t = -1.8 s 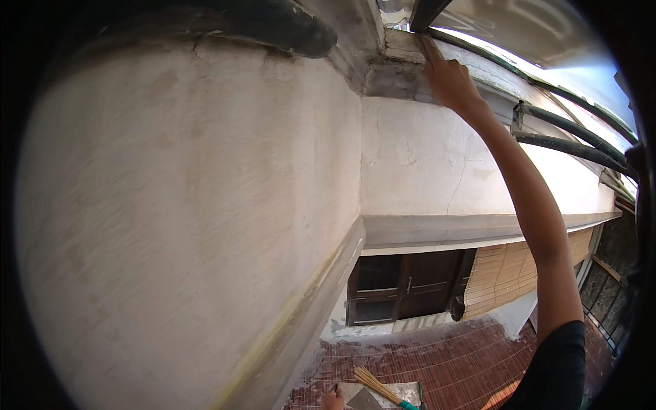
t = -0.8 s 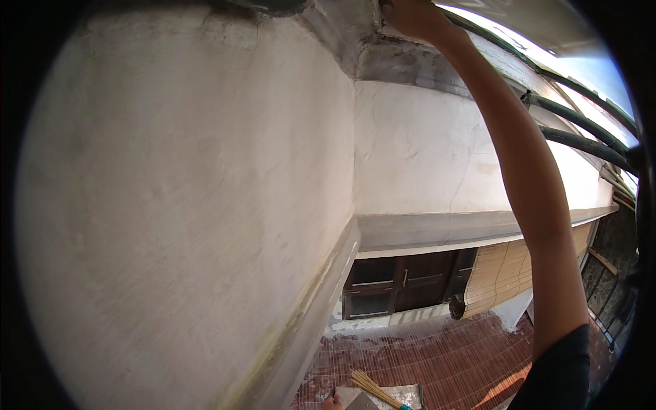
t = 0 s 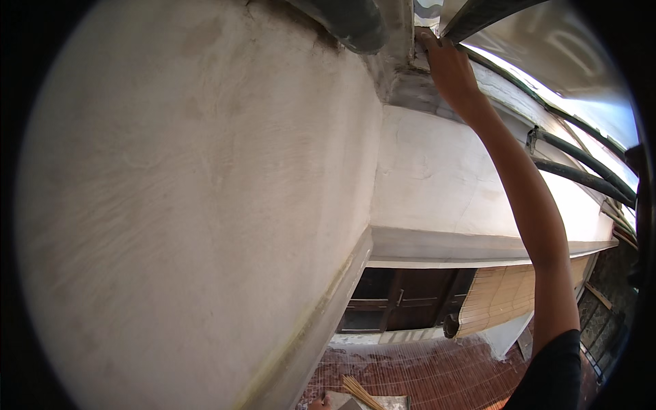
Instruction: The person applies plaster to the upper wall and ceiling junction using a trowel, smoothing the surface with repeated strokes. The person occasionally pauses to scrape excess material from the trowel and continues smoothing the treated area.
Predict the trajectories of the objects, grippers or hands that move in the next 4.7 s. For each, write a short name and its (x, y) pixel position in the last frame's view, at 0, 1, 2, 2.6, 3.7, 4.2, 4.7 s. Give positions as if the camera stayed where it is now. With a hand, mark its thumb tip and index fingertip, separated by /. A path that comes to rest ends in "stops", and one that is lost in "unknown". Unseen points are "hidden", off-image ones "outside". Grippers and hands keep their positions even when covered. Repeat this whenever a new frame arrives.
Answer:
brown sanding block: (424, 38) (421, 32) (455, 72) (417, 358) (396, 392) stops
left hand: (332, 394)/(326, 394) (329, 398)/(326, 396) (326, 399)/(324, 392) (323, 397)/(318, 389) (439, 116)/(433, 95) (425, 58)/(415, 42) (415, 46)/(410, 43)
right hand: (438, 57)/(430, 40) (428, 47)/(427, 40) (464, 92)/(464, 71) (418, 364)/(421, 357) (399, 400)/(404, 392) stops

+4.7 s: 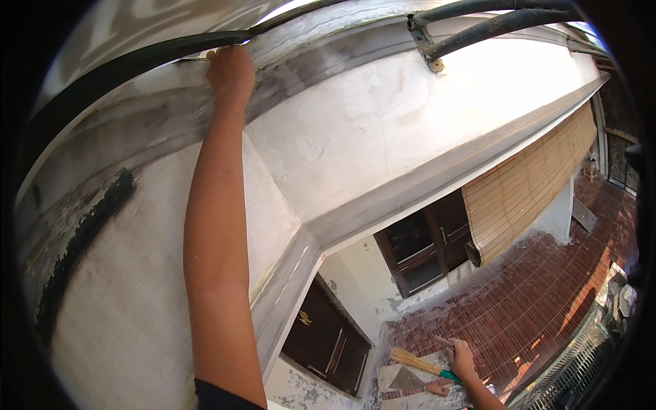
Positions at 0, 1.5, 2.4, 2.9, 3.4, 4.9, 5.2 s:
brown sanding block: (444, 343) (445, 342) (445, 342) (445, 340) (445, 341) (432, 238) (328, 85)
left hand: (237, 57)/(235, 56) (225, 54)/(225, 55) (226, 56)/(225, 58) (223, 55)/(222, 58) (230, 60)/(227, 61) (380, 360)/(380, 365) (381, 360)/(379, 366)
right hand: (449, 351)/(451, 341) (449, 351)/(452, 341) (448, 350)/(452, 340) (449, 349)/(452, 340) (449, 350)/(452, 339) (437, 253)/(440, 241) (341, 97)/(326, 73)

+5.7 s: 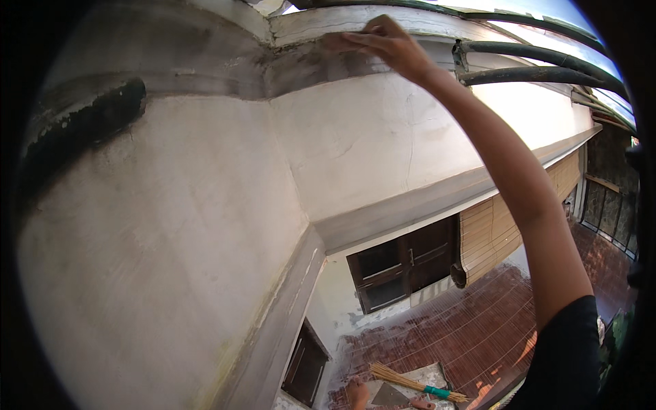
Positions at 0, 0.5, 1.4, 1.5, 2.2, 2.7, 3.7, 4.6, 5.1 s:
brown sanding block: (343, 43) (358, 43) (324, 49) (330, 47) (378, 55) (300, 49) (340, 38) (316, 47) (330, 51)
right hand: (366, 48)/(347, 37) (383, 54)/(371, 38) (351, 60)/(333, 47) (361, 56)/(345, 42) (387, 66)/(372, 49) (329, 52)/(309, 41) (357, 49)/(334, 36) (347, 53)/(321, 43) (352, 61)/(334, 46)

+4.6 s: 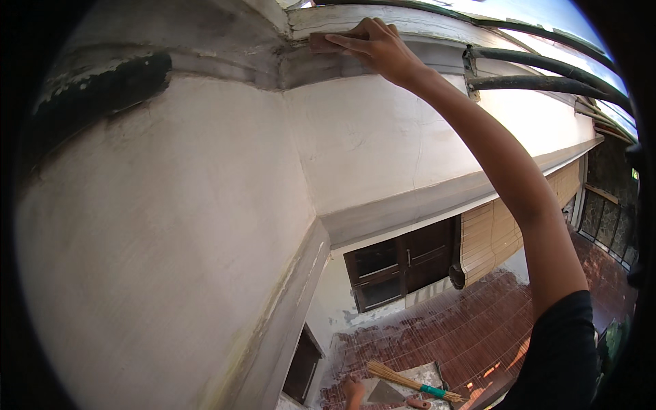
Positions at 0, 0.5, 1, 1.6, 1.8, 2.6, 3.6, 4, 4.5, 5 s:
brown sanding block: (331, 43) (346, 48) (321, 45) (396, 37) (306, 47) (307, 44) (306, 47) (448, 45) (311, 44) (423, 40)
right hand: (361, 51)/(337, 39) (367, 59)/(350, 43) (337, 61)/(320, 46) (402, 53)/(395, 36) (332, 52)/(312, 38) (321, 51)/(302, 39) (324, 53)/(297, 43) (443, 43)/(436, 31) (321, 49)/(300, 38) (418, 46)/(408, 30)

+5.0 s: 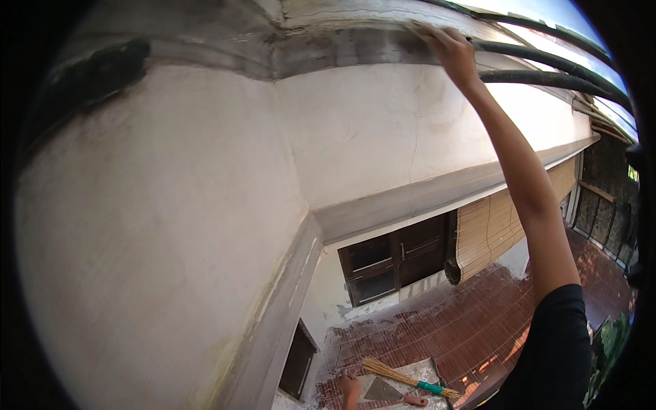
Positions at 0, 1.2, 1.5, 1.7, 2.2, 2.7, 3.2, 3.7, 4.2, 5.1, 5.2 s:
brown sanding block: (421, 31) (475, 45) (447, 27) (441, 42) (432, 35) (409, 29) (420, 29) (454, 36) (451, 41) (439, 34) (437, 33)
right hand: (416, 37)/(407, 21) (470, 42)/(471, 34) (450, 33)/(448, 25) (445, 46)/(442, 37) (438, 38)/(433, 26) (416, 35)/(408, 24) (429, 32)/(426, 25) (456, 40)/(456, 34) (438, 39)/(448, 30) (430, 33)/(434, 29) (429, 33)/(435, 30)

